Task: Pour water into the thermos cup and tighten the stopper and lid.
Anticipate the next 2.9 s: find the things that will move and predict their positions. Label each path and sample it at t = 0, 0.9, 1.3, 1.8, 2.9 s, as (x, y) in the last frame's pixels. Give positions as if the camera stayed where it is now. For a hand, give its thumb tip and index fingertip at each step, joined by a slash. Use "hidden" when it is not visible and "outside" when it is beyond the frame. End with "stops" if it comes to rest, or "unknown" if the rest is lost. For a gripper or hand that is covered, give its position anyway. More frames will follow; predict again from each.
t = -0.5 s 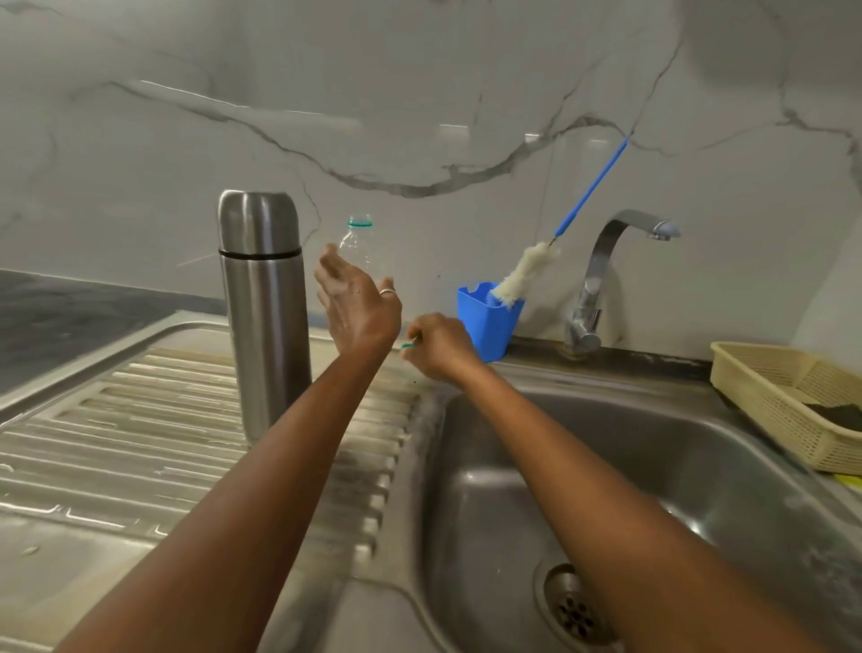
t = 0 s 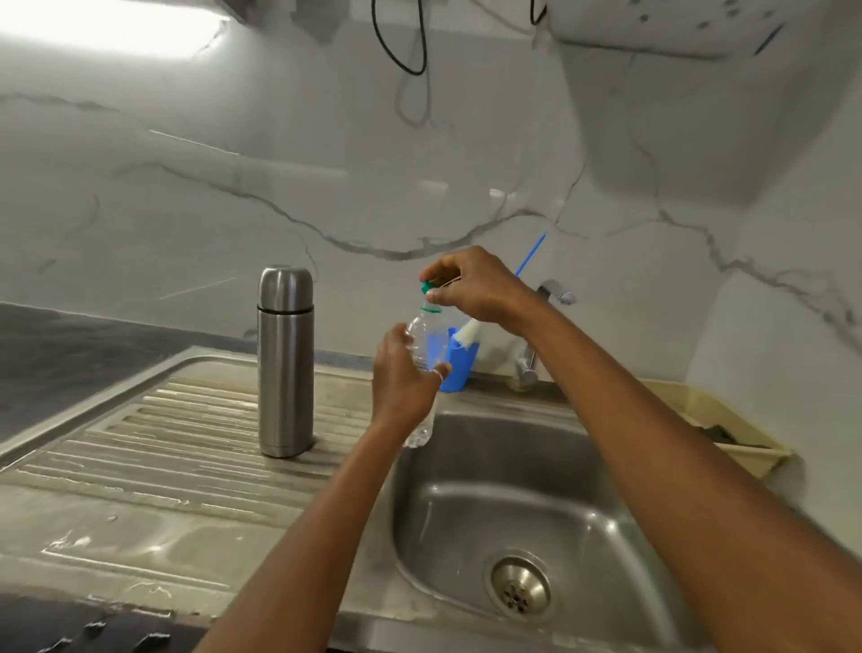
clear plastic bottle: (423, 373) (459, 431) (458, 433) (464, 434) (450, 410)
green bottle cap: (430, 287) (466, 365) (470, 365) (474, 364) (441, 342)
left hand: (447, 363)/(416, 331) (484, 424)/(459, 385) (484, 425)/(460, 385) (493, 424)/(466, 382) (477, 396)/(440, 365)
right hand: (433, 297)/(425, 282) (468, 368)/(459, 356) (453, 358)/(482, 368) (460, 356)/(502, 369) (441, 465)/(453, 426)

